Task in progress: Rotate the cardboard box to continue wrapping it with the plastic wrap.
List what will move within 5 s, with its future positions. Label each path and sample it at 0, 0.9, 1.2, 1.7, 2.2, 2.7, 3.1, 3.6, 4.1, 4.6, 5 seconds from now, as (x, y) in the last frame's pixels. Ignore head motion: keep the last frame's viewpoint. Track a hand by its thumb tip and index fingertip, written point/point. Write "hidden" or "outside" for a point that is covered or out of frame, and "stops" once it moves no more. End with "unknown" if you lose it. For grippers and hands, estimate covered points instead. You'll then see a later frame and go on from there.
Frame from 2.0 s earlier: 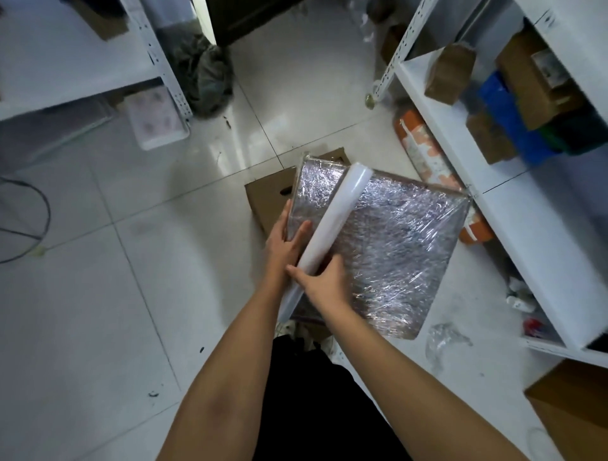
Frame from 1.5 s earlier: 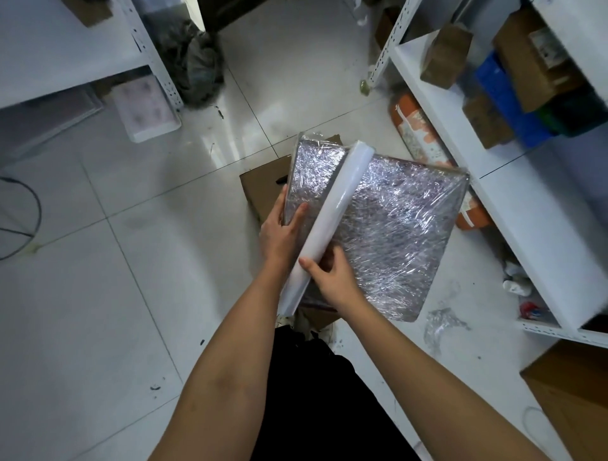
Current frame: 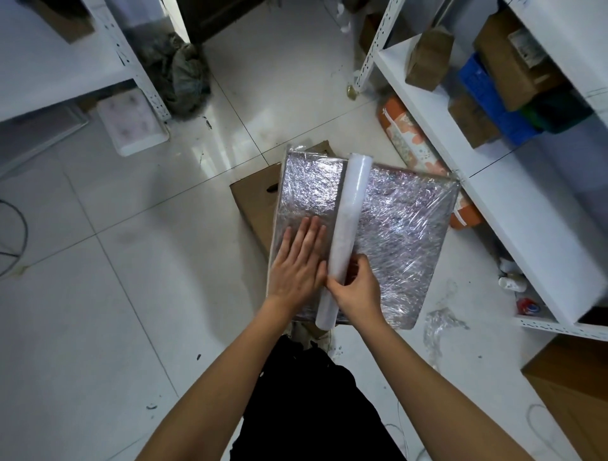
large cardboard box covered in plastic film: (359, 236) (357, 223) (357, 227) (358, 218) (357, 214) (357, 216) (358, 220) (359, 223) stops
white roll of plastic wrap: (343, 240) (351, 224) (354, 232) (353, 223) (368, 215) (370, 219) (369, 223) (372, 227) (376, 234) (390, 238) (400, 232)
left hand: (324, 257)/(321, 225) (322, 236)/(320, 206) (319, 239)/(318, 207) (332, 243)/(331, 214) (328, 251)/(322, 220) (333, 277)/(337, 248) (336, 292)/(344, 261) (334, 226)/(332, 194) (331, 232)/(330, 197) (334, 233)/(329, 200) (357, 168)/(351, 140)
right hand: (321, 271)/(341, 260) (332, 237)/(351, 224) (332, 240)/(358, 228) (332, 232)/(348, 220) (351, 219)/(370, 217) (351, 224)/(374, 215) (350, 228)/(369, 217) (350, 229)/(370, 216) (351, 228)/(364, 224) (375, 222)/(386, 222) (389, 225)/(400, 228)

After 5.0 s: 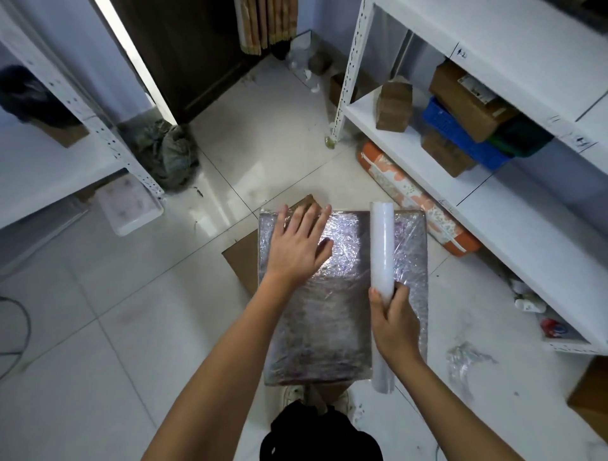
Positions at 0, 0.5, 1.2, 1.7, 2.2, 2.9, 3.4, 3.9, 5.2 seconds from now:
large cardboard box covered in plastic film: (343, 293) (339, 292) (341, 291) (336, 287) (334, 279) (336, 277) (336, 277) (326, 274) (331, 280)
white roll of plastic wrap: (383, 296) (386, 291) (390, 292) (400, 284) (397, 275) (403, 273) (399, 273) (408, 265) (423, 267)
left hand: (329, 238)/(320, 210) (295, 220)/(285, 207) (345, 232)/(342, 208) (343, 229)/(338, 205) (367, 215)/(364, 196) (366, 272)/(356, 238) (372, 309)/(363, 275) (357, 325)/(360, 293) (386, 318)/(381, 288)
right hand: (371, 290)/(383, 291) (373, 286)/(390, 284) (372, 284)/(399, 279) (392, 265)/(397, 270) (387, 258)/(395, 264) (394, 260)/(402, 264) (381, 265)/(403, 263) (390, 256)/(415, 255) (402, 265)/(417, 260)

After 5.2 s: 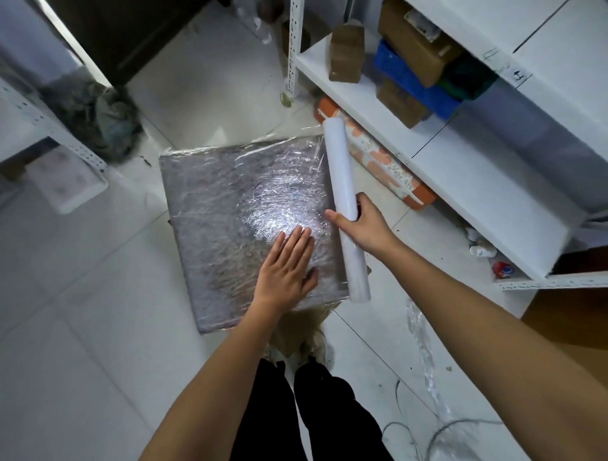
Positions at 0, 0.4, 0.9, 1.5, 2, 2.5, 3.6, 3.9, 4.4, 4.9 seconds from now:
large cardboard box covered in plastic film: (257, 231) (260, 229) (263, 225) (267, 225) (270, 220) (270, 220) (280, 212) (279, 220) (277, 217) (269, 225)
white roll of plastic wrap: (347, 210) (355, 209) (359, 207) (368, 204) (365, 204) (364, 205) (358, 205) stops
left hand: (315, 265)/(308, 236) (312, 266)/(318, 238) (345, 249)/(331, 222) (341, 254)/(333, 224) (350, 226)/(342, 219) (356, 225)/(343, 195) (294, 142)/(265, 114) (343, 154)/(323, 126) (349, 176)/(329, 149) (348, 144)/(320, 118)
right hand: (324, 209)/(343, 204) (331, 208)/(358, 206) (350, 199)/(360, 212) (359, 199)/(369, 206) (357, 196)/(362, 205) (354, 198)/(359, 201) (350, 200)/(355, 198) (353, 202)/(356, 201) (349, 203)/(353, 201) (349, 205)/(356, 205)

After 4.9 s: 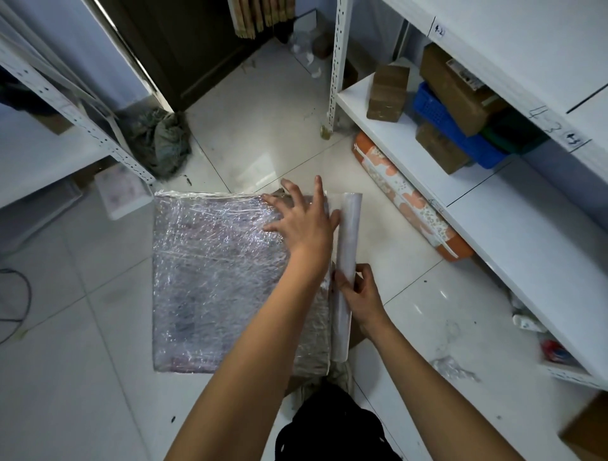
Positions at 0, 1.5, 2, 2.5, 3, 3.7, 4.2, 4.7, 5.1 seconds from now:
large cardboard box covered in plastic film: (242, 283) (284, 263) (298, 249) (270, 281) (271, 276) (304, 246) (312, 255) (304, 257) (292, 236)
white roll of plastic wrap: (346, 276) (355, 244) (359, 219) (336, 234) (318, 233) (328, 215) (337, 222) (330, 212) (310, 204)
left hand: (339, 208)/(314, 178) (311, 185)/(290, 180) (298, 176)/(271, 174) (251, 215)/(224, 214) (225, 222)/(199, 223) (249, 217)/(223, 220) (268, 224)/(233, 230) (252, 228)/(221, 234) (226, 222)/(198, 228)
right hand: (335, 271)/(344, 272) (340, 253)/(338, 235) (349, 232)/(347, 217) (326, 254)/(316, 227) (299, 256)/(299, 235) (309, 225)/(307, 221) (326, 228)/(320, 225) (309, 220)/(301, 211) (288, 214)/(280, 205)

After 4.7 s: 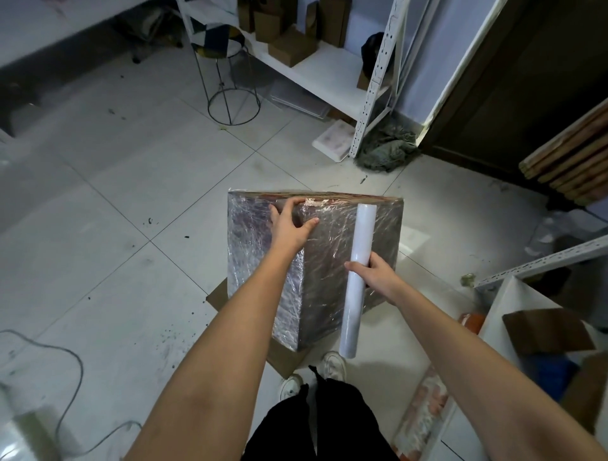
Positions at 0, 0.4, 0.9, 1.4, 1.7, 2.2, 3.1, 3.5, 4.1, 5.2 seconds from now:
large cardboard box covered in plastic film: (312, 264) (323, 250) (333, 242) (331, 244) (328, 245) (320, 248) (316, 243) (311, 246) (307, 252) (313, 252)
white roll of plastic wrap: (357, 278) (358, 261) (357, 249) (357, 248) (355, 245) (351, 248) (343, 248) (353, 242) (344, 241) (333, 255)
left hand: (318, 219)/(307, 201) (316, 201)/(305, 185) (308, 188)/(293, 188) (308, 189)/(289, 194) (297, 188)/(284, 195) (275, 196)/(272, 202) (279, 202)/(253, 204) (273, 200)/(251, 202) (259, 211)/(239, 218) (256, 220)/(238, 225)
right hand: (343, 262)/(351, 256) (341, 244)/(350, 239) (346, 227)/(352, 231) (342, 229)/(347, 233) (338, 229)/(347, 221) (334, 221)/(341, 226) (324, 229)/(330, 231) (329, 219)/(336, 225) (324, 210)/(335, 222) (315, 232)/(314, 182)

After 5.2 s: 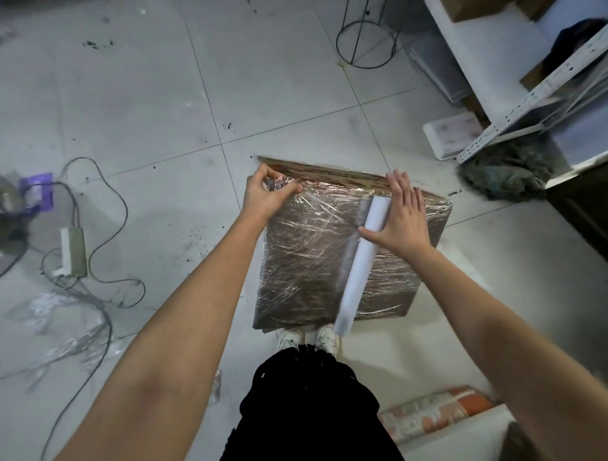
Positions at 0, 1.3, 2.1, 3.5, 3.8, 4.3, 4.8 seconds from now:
large cardboard box covered in plastic film: (342, 249) (325, 240) (305, 233) (301, 235) (300, 233) (301, 232) (305, 228)
white roll of plastic wrap: (362, 263) (339, 250) (311, 237) (308, 248) (322, 240) (333, 238) (336, 234)
left hand: (302, 183)/(280, 179) (315, 249)/(319, 217) (286, 231)/(285, 204) (284, 252)/(277, 225) (283, 250)/(278, 222) (284, 246)/(278, 219) (284, 277)/(285, 252)
right hand: (358, 229)/(390, 174) (331, 216)/(349, 180) (298, 201)/(317, 174) (290, 232)/(298, 237) (298, 225)/(317, 225) (318, 224)/(329, 220) (320, 222)/(331, 217)

